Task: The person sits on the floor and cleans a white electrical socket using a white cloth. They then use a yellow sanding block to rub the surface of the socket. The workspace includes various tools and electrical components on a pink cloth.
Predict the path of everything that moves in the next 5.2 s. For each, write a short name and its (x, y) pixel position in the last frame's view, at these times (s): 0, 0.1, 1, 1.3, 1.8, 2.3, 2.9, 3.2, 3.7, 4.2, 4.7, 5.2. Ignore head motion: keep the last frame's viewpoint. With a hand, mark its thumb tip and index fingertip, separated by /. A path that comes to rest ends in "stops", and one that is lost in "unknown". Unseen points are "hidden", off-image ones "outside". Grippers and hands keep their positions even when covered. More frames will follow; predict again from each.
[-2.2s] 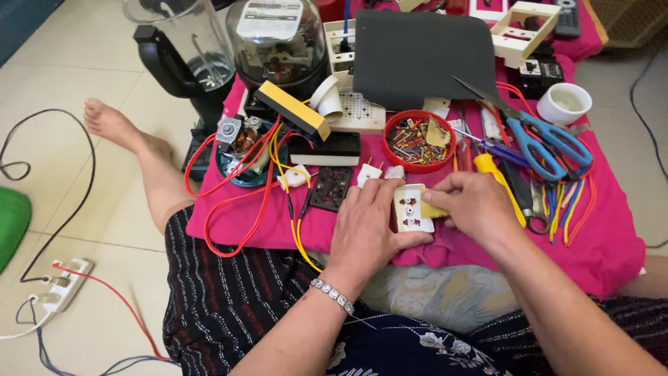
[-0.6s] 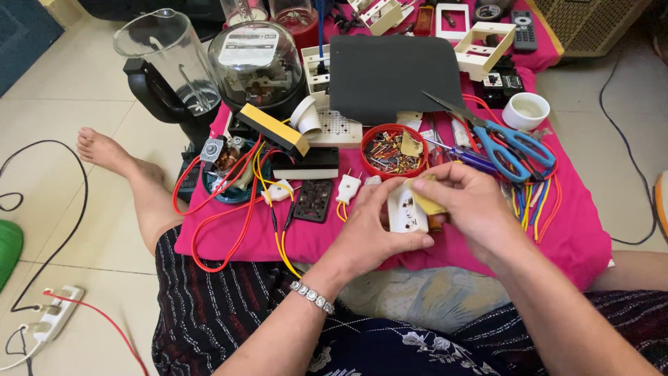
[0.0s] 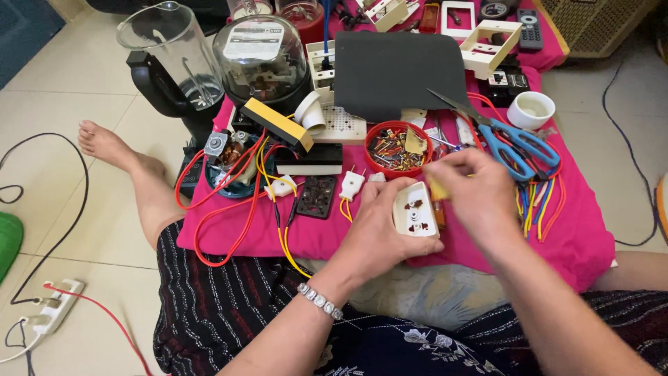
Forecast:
white electrical socket: (415, 211) (412, 212) (401, 210) (403, 212) (400, 216) (391, 217) (387, 208) (386, 207) (387, 207) (389, 209) (386, 198) (402, 200)
yellow sandpaper piece: (438, 185) (459, 174) (420, 188) (414, 192) (434, 185) (443, 200) (412, 218) (413, 222) (416, 226) (417, 212) (442, 194) (443, 190)
left hand: (441, 254)/(412, 182) (440, 252)/(409, 181) (420, 244)/(396, 182) (421, 242)/(395, 182) (419, 248)/(393, 190) (411, 254)/(394, 191) (397, 242)/(382, 183) (396, 241)/(382, 182) (396, 239)/(382, 181) (398, 240)/(383, 184) (406, 226)/(376, 178) (396, 194)/(386, 170)
right hand: (430, 168)/(438, 164) (453, 157)/(460, 156) (405, 170)/(414, 169) (406, 172)/(413, 171) (426, 164)/(431, 167) (438, 194)/(442, 186) (406, 218)/(413, 209) (405, 222)/(410, 213) (410, 224)/(412, 217) (411, 208)/(414, 203) (439, 178)/(437, 178) (435, 181)/(440, 173)

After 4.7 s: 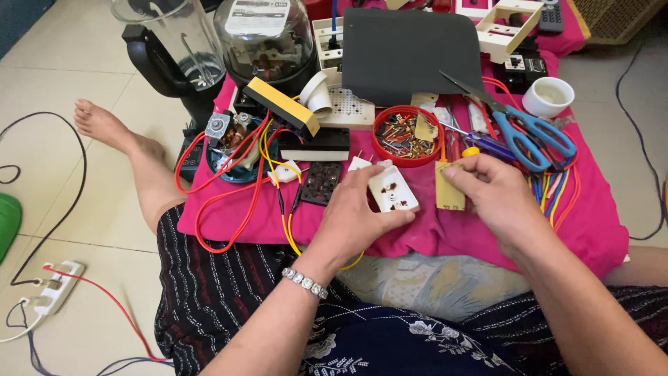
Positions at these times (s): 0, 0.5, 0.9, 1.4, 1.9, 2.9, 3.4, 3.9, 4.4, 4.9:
white electrical socket: (392, 191) (409, 193) (403, 199) stops
yellow sandpaper piece: (450, 187) (452, 183) (451, 193) (436, 211) (434, 215) (427, 200) (434, 219) (432, 219) (428, 208) (434, 215)
left hand: (413, 221)/(381, 169) (404, 187)/(392, 161) (432, 224)/(392, 175) (415, 232)/(402, 193) (409, 226)/(399, 189) stops
right hand: (448, 170)/(446, 170) (444, 174)/(449, 165) (449, 184)/(451, 184) (433, 205)/(438, 200) (428, 209)/(435, 208) (423, 193)/(430, 195) (430, 207)/(434, 215) (423, 205)/(432, 218) (424, 195)/(431, 205) (426, 205)/(433, 213)

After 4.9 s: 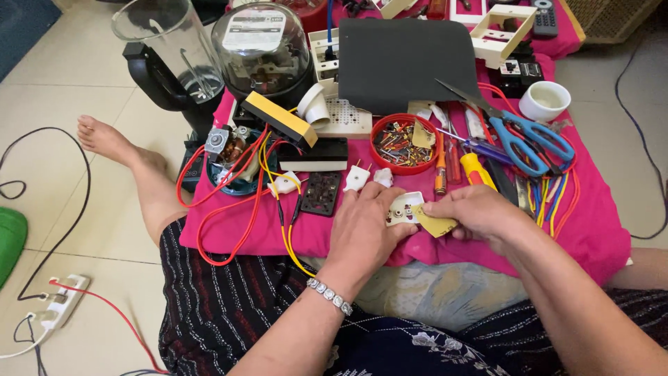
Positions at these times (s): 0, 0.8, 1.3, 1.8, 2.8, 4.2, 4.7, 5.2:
white electrical socket: (403, 209) (402, 209) (402, 210) (401, 206) (410, 222) (406, 214) stops
yellow sandpaper piece: (435, 219) (432, 216) (430, 211) (434, 222) (468, 229) (425, 205) (429, 214) (423, 207)
left hand: (413, 230)/(403, 193) (414, 229)/(403, 192) (413, 231)/(403, 194) (410, 228)/(400, 189) (429, 264)/(414, 184) (416, 249)/(397, 189) stops
right hand: (427, 210)/(435, 217) (425, 203)/(435, 211) (424, 200)/(433, 209) (424, 212)/(435, 220) (467, 211)/(468, 222) (417, 191)/(429, 204) (421, 202)/(428, 211) (410, 197)/(426, 199)

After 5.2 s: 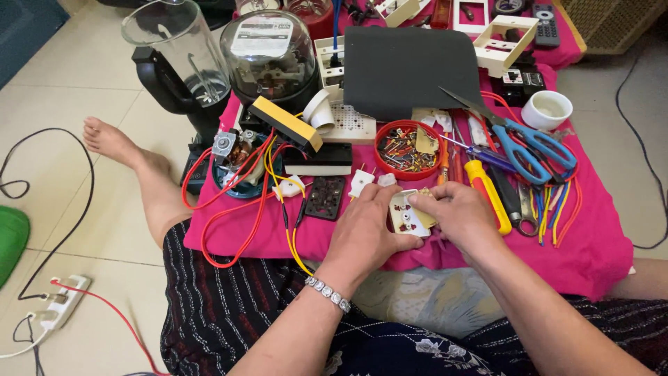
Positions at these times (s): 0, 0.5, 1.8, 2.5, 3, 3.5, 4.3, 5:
right hand: (412, 200)/(427, 202) (421, 197)/(429, 209) (421, 193)/(427, 206) (418, 188)/(425, 203) stops

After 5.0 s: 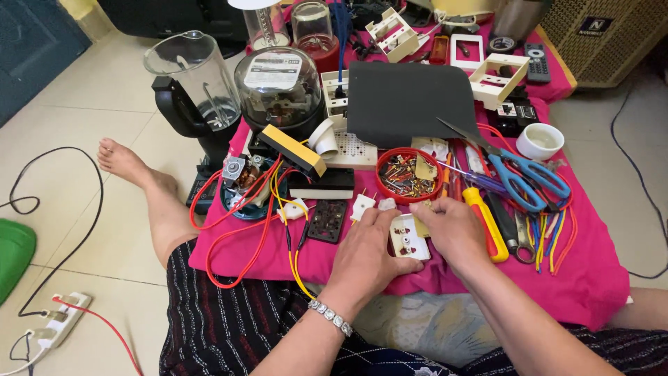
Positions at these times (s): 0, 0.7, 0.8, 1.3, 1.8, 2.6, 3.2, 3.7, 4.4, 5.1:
yellow sandpaper piece: (422, 222) (422, 221) (426, 227) (422, 224) (419, 214) (418, 210) (423, 224) (421, 224) (418, 212) (416, 210)

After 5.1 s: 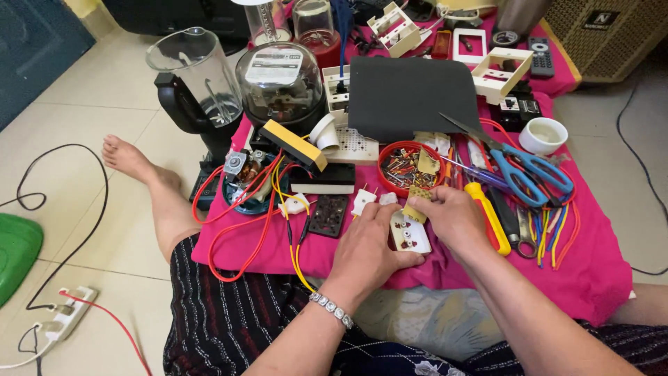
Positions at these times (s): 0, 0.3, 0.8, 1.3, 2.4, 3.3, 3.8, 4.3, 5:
yellow sandpaper piece: (417, 205) (424, 223) (424, 222) (431, 234) (449, 244) (445, 238) (430, 246) stops
left hand: (421, 263)/(398, 209) (419, 263)/(397, 208) (420, 265)/(397, 211) (420, 264)/(398, 209) (423, 268)/(397, 211) (408, 261)/(394, 205) stops
right hand: (414, 204)/(421, 209) (417, 222)/(425, 226) (416, 220)/(425, 227) (427, 233)/(433, 241) (450, 239)/(456, 247) (437, 232)/(440, 245) (422, 239)/(433, 245) stops

